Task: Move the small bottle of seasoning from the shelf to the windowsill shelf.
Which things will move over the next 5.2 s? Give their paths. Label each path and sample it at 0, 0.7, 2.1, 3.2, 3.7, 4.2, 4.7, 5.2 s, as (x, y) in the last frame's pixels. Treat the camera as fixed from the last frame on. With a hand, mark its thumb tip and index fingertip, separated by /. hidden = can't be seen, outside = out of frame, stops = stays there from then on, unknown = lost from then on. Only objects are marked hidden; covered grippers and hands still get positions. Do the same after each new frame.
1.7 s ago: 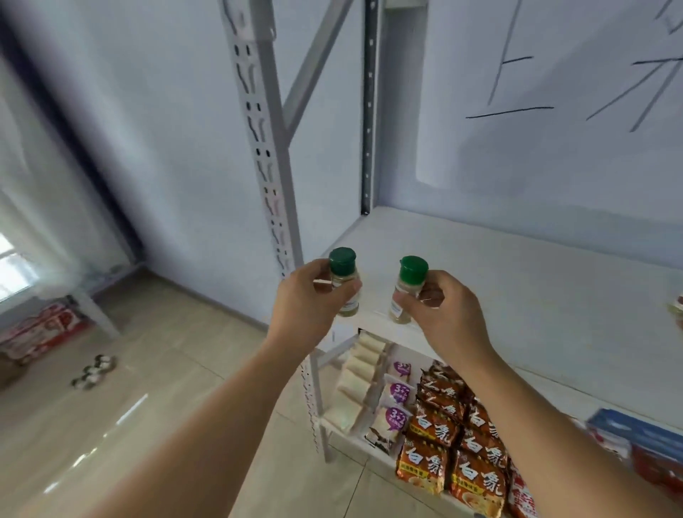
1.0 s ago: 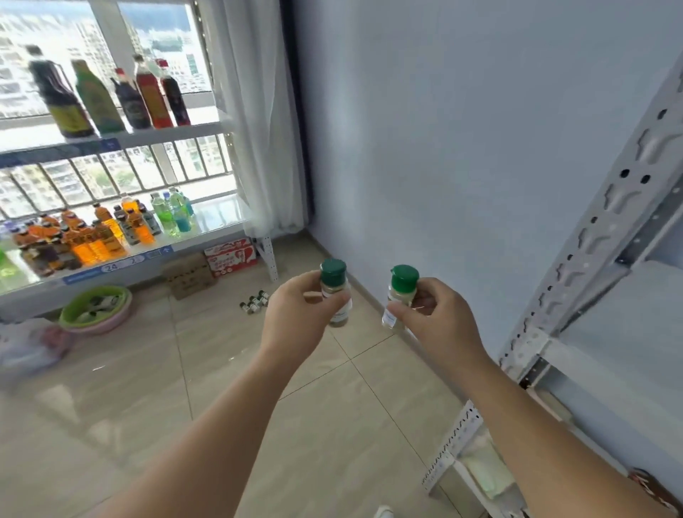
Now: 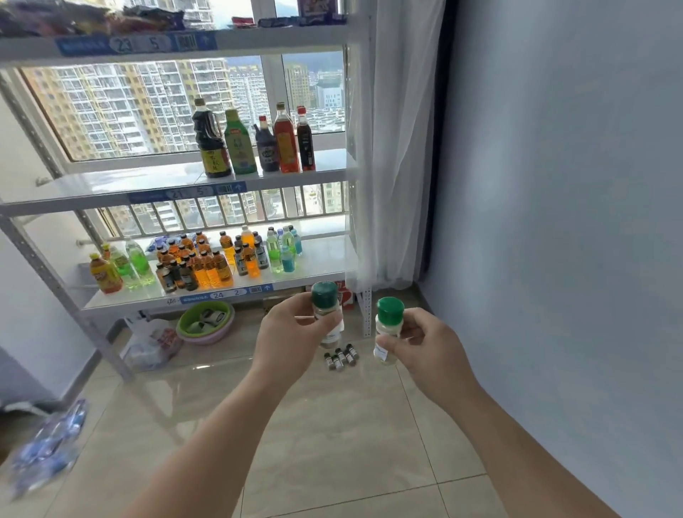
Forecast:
seasoning bottle with dark green cap: (328, 313) (285, 227) (308, 172) (311, 158) (313, 155) (314, 155) (319, 150) (324, 152)
seasoning bottle with bright green cap: (387, 329) (305, 226) (328, 161) (323, 145) (318, 144) (317, 138) stops
left hand: (338, 313)/(332, 297) (292, 225)/(289, 216) (313, 172)/(311, 168) (315, 158)/(313, 154) (317, 156)/(314, 152) (318, 156)/(315, 151) (323, 151)/(319, 146) (314, 157)/(312, 155)
right hand: (379, 339)/(384, 324) (309, 242)/(313, 231) (326, 176)/(328, 168) (322, 152)/(325, 150) (317, 151)/(321, 149) (323, 151)/(329, 144) (317, 158)/(319, 152) (321, 156)/(326, 153)

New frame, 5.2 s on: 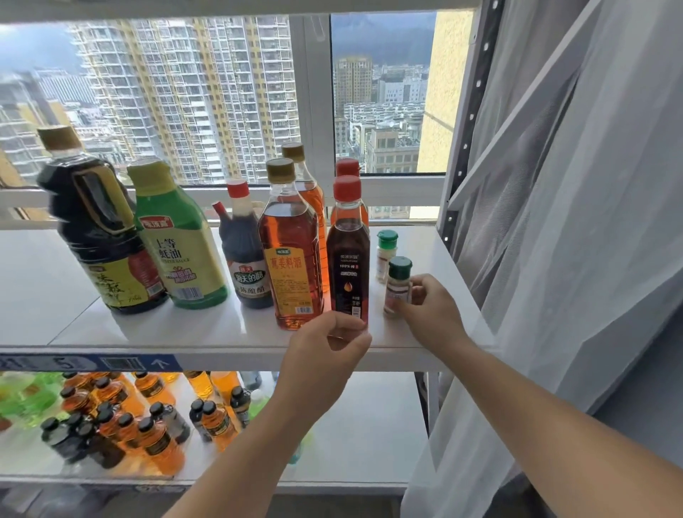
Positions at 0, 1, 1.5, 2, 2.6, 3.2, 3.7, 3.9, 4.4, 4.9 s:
seasoning bottle with dark green cap: (398, 286) (387, 270) (387, 270) (387, 270) (387, 270) hidden hidden hidden hidden hidden
left hand: (369, 333)/(364, 327) (346, 336)/(345, 331) (395, 386)/(392, 383) outside unknown
right hand: (387, 295)/(401, 286) (379, 289)/(406, 272) (445, 370)/(449, 354) outside unknown

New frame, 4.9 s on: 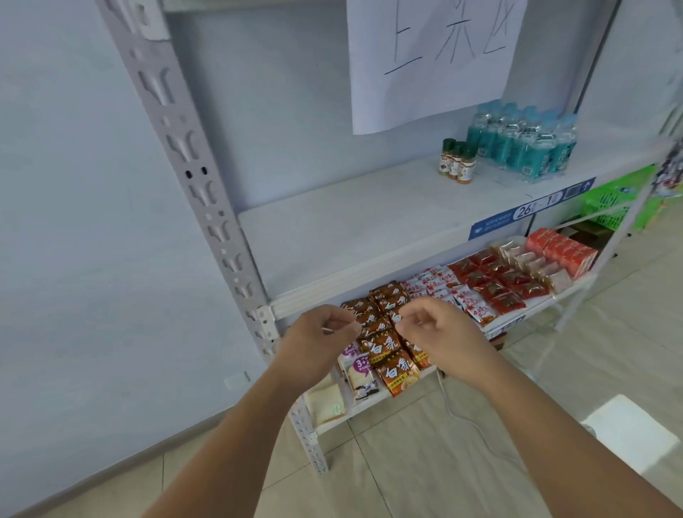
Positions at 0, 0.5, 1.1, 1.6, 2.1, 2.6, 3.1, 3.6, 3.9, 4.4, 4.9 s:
green-capped bottle of orange seasoning: (466, 168) (466, 168) (466, 168) (466, 168) (465, 165) (456, 164) (439, 173) (432, 184) (409, 207) (302, 359) outside
green-capped bottle of orange seasoning: (456, 162) (456, 162) (456, 162) (456, 162) (456, 162) (456, 162) (456, 161) (452, 164) (422, 185) (335, 296) outside
left hand: (358, 320)/(356, 317) (441, 273)/(436, 272) (445, 207)/(441, 207) (481, 165)/(464, 168) (481, 153)/(461, 156) (467, 152)/(455, 154) (450, 161)/(440, 162) (444, 170)/(432, 170) (423, 191)/(406, 190) (321, 337)/(303, 331) outside
right hand: (397, 322)/(396, 312) (472, 264)/(467, 259) (479, 200)/(476, 196) (499, 170)/(495, 166) (498, 171)/(493, 167) (479, 166)/(476, 158) (452, 163)/(457, 160) (451, 170)/(453, 165) (425, 192)/(422, 182) (343, 312)/(339, 293) outside

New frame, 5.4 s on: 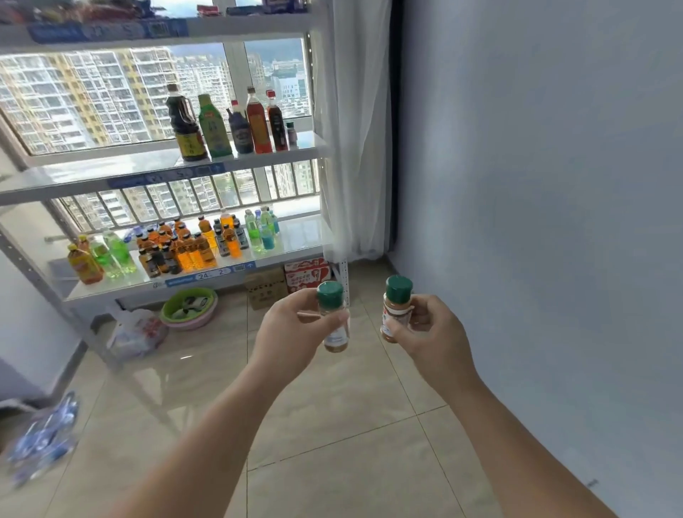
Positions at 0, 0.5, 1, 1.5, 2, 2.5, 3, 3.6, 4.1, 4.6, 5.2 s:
green-capped bottle of orange seasoning: (333, 316) (348, 268) (315, 220) (298, 200) (303, 168) (296, 154) (285, 143) (286, 136) (284, 139) (286, 140) (294, 137)
green-capped bottle of orange seasoning: (396, 309) (385, 262) (344, 219) (318, 198) (320, 166) (311, 152) (296, 134) (293, 131) (291, 130) (290, 123) (290, 123)
left hand: (346, 313)/(341, 294) (358, 265)/(353, 255) (322, 216)/(318, 208) (304, 194)/(300, 189) (308, 163)/(305, 160) (299, 151)/(297, 147) (287, 139)/(286, 135) (289, 130)/(286, 128) (287, 133)/(283, 131) (288, 133)/(284, 131) (296, 129)/(293, 128)
right hand: (387, 324)/(398, 307) (379, 274)/(385, 261) (341, 230)/(347, 220) (316, 207)/(320, 200) (317, 173)/(320, 167) (309, 160)/(311, 154) (294, 139)/(297, 137) (290, 135)/(295, 134) (289, 134)/(293, 131) (290, 134)/(297, 131) (307, 135)/(307, 132)

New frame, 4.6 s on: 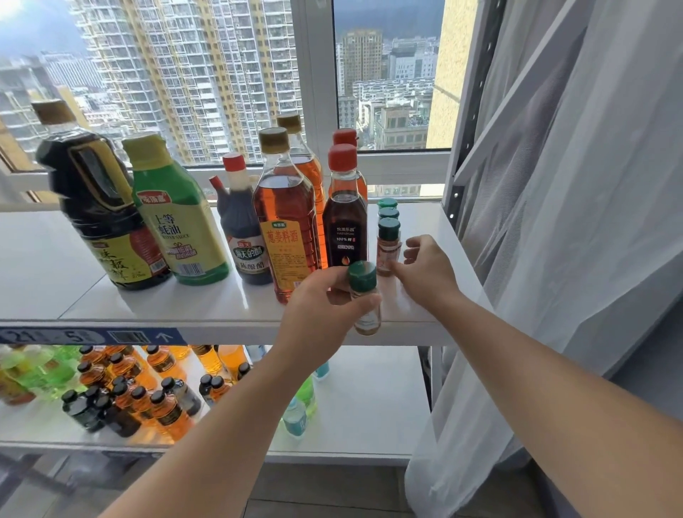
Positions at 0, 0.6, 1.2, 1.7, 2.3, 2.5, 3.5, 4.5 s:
green-capped bottle of orange seasoning: (365, 298) (392, 290) (393, 274) (389, 249) (391, 246) (390, 253) (390, 253) hidden
left hand: (375, 293)/(366, 275) (407, 283)/(396, 269) (410, 271)/(391, 257) (391, 270)/(397, 228) (398, 276)/(390, 226) (405, 273)/(397, 227) (393, 395)/(395, 362) unknown
right hand: (385, 256)/(408, 241) (438, 282)/(438, 267) (450, 302)/(450, 286) (466, 307)/(467, 290) (469, 303)/(472, 287) (461, 303)/(465, 288) (485, 403)/(491, 387) unknown

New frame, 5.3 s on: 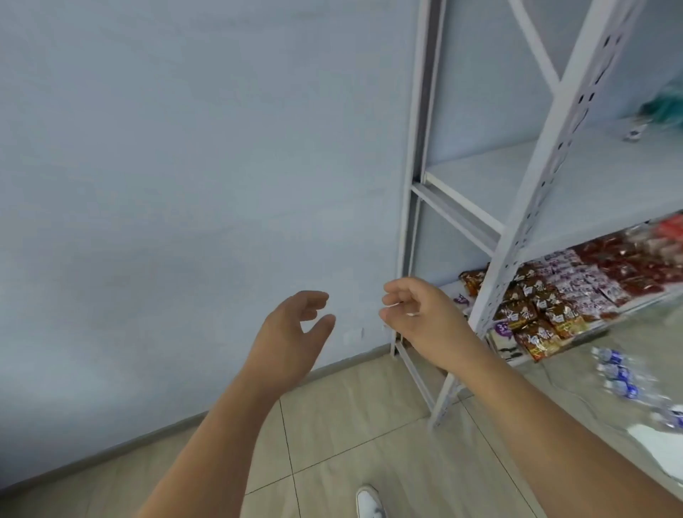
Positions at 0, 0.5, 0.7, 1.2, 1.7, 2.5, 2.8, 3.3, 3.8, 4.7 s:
green-capped seasoning bottle with red and white label: (637, 127) (637, 127) (637, 127) (637, 127) (637, 127) (637, 127) (637, 127) (639, 123) (636, 127) (651, 201)
left hand: (328, 313)/(327, 296) (422, 235)/(420, 224) (441, 235)/(438, 224) (573, 241)/(562, 229) outside/(681, 211) (679, 163)/(669, 158) (662, 154)/(655, 149) (663, 148)/(653, 145) (673, 144)/(661, 142) (672, 224)/(651, 220)
right hand: (381, 309)/(383, 290) (460, 246)/(460, 230) (478, 243)/(479, 227) (615, 254)/(612, 235) outside outside outside (643, 128)/(645, 121) (638, 130)/(637, 130) (671, 210)/(655, 199)

